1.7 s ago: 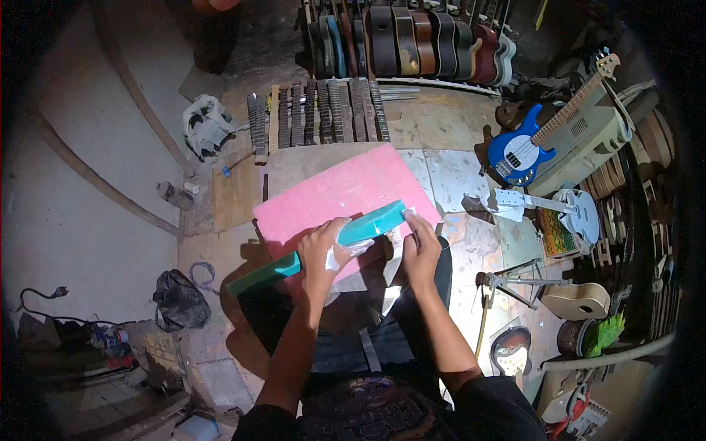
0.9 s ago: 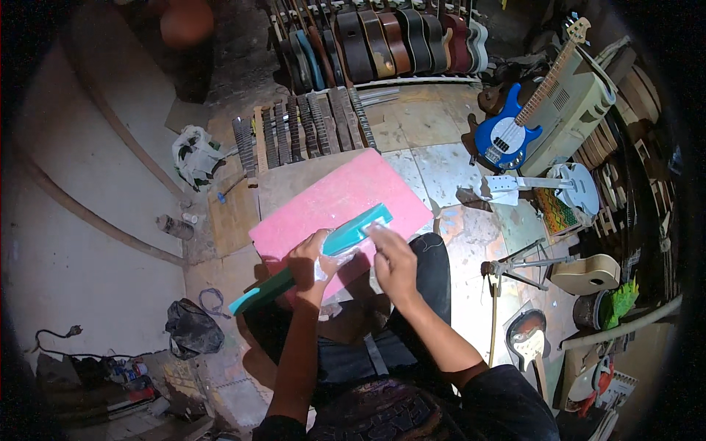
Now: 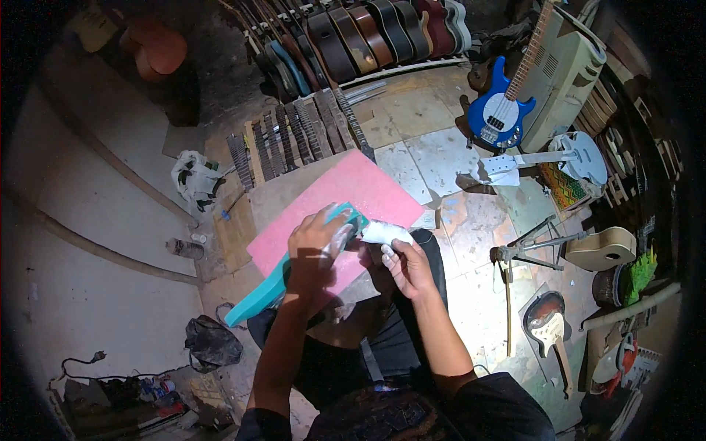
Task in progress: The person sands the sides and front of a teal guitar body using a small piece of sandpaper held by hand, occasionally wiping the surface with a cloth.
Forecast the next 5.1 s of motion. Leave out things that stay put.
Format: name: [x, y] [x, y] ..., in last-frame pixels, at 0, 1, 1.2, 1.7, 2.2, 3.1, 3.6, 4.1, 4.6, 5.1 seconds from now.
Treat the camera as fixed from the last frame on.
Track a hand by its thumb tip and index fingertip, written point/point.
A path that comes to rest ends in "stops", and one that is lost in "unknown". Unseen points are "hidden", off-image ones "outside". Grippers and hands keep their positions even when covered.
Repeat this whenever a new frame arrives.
small piece of sandpaper: [385, 234] [399, 246] [396, 219] [359, 213] [354, 226] [344, 228] [355, 214] [359, 209] [322, 230] [334, 209]
white cloth: [330, 245] [317, 258] [316, 258] [323, 259] [325, 259] [313, 252] [311, 251] [310, 250] [305, 246] [311, 249]
left hand: [347, 232]/[346, 212] [345, 237]/[327, 217] [345, 237]/[327, 217] [348, 241]/[332, 217] [348, 242]/[333, 219] [336, 238]/[324, 211] [335, 240]/[323, 209] [334, 240]/[321, 210] [328, 233]/[316, 209] [333, 235]/[320, 215]
right hand: [395, 242]/[393, 231] [409, 237]/[398, 226] [392, 232]/[388, 214] [366, 237]/[355, 223] [367, 242]/[353, 228] [353, 250]/[344, 223] [356, 242]/[350, 212] [361, 241]/[353, 210] [342, 252]/[324, 223] [347, 239]/[329, 217]

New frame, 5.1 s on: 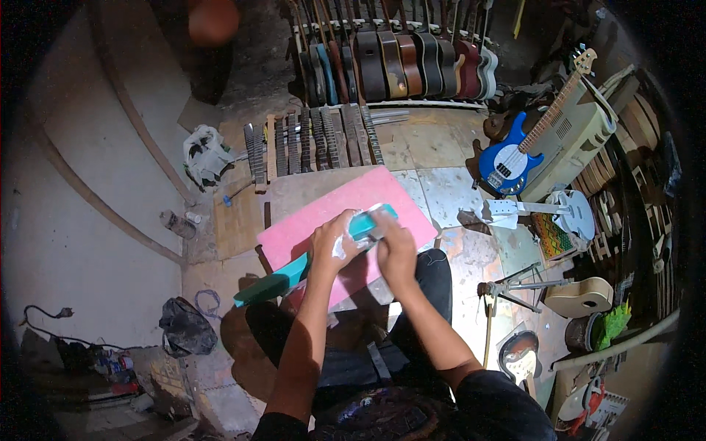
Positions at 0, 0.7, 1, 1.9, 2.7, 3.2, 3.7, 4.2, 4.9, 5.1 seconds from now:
teal guitar body: [311, 258] [319, 264] stops
small piece of sandpaper: [376, 212] [384, 218] [373, 227] [362, 241] [408, 219] [387, 224] [398, 213] [389, 223] [398, 217] [391, 220]
white cloth: [340, 246] [349, 255] stops
left hand: [365, 237]/[356, 215] [369, 243]/[361, 222] [369, 244]/[363, 223] [371, 250]/[363, 227] stops
right hand: [381, 242]/[372, 218] [386, 244]/[377, 224] [390, 246]/[379, 226] [384, 259]/[369, 238] [410, 244]/[403, 221] [402, 244]/[393, 221] stops

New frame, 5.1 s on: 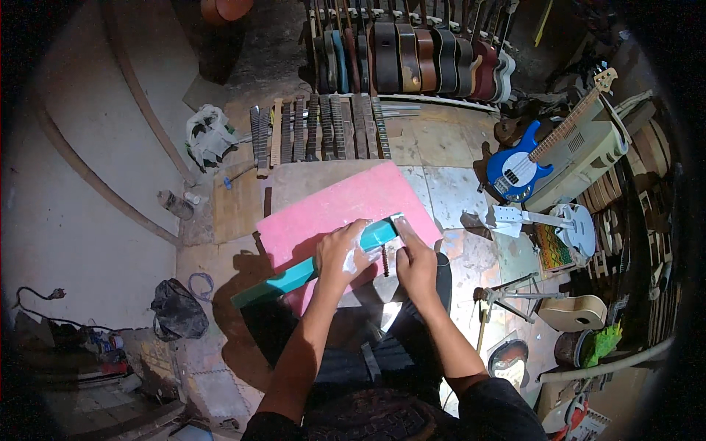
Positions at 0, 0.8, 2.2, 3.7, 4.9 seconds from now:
small piece of sandpaper: [397, 220] [408, 216] [401, 222] [406, 220] [391, 236]
right hand: [408, 246]/[402, 220] [412, 242]/[407, 217] [408, 252]/[403, 225] [407, 254]/[399, 229] [406, 257]/[399, 234]

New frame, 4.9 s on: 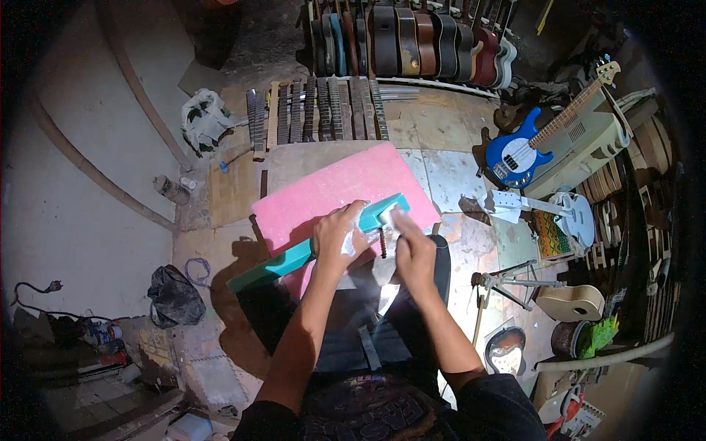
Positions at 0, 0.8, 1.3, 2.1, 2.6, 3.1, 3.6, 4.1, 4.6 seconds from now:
small piece of sandpaper: [389, 215] [409, 209] [396, 211] [399, 210] [397, 214] [388, 224] [385, 230] [388, 225] [403, 213]
right hand: [405, 237]/[398, 214] [412, 235]/[411, 210] [396, 239]/[390, 215] [403, 236]/[393, 213] [403, 239]/[395, 216] [399, 243]/[389, 222] [398, 248]/[387, 227] [402, 244]/[392, 222] [404, 244]/[398, 218]

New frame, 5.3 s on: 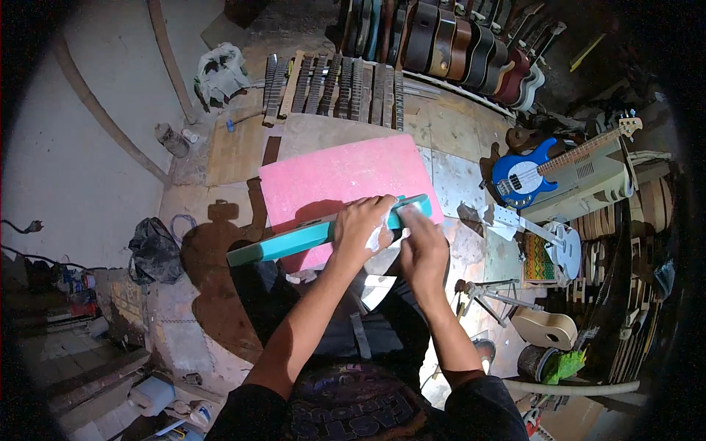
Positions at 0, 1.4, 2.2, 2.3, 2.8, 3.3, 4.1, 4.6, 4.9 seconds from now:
small piece of sandpaper: [408, 212] [412, 210] [424, 206] [406, 213] [426, 201] [419, 205] [423, 200] [417, 203] [409, 206]
white cloth: [375, 238] [366, 232] stops
right hand: [413, 241]/[410, 212] [418, 239]/[414, 213] [423, 231]/[421, 207] [416, 238]/[412, 211] [424, 229]/[423, 202] [421, 232]/[419, 204] stops

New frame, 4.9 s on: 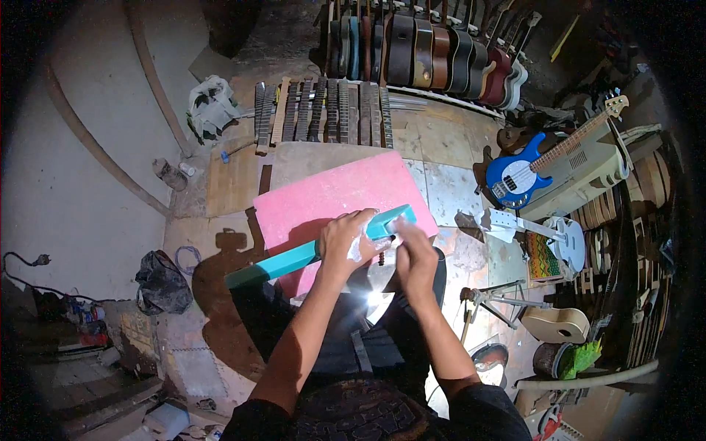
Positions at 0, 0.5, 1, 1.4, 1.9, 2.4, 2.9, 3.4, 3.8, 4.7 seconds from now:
small piece of sandpaper: [396, 224] [407, 220] [412, 220] [411, 220] [411, 221] [393, 232] [407, 223] [414, 219] [396, 229] [412, 211]

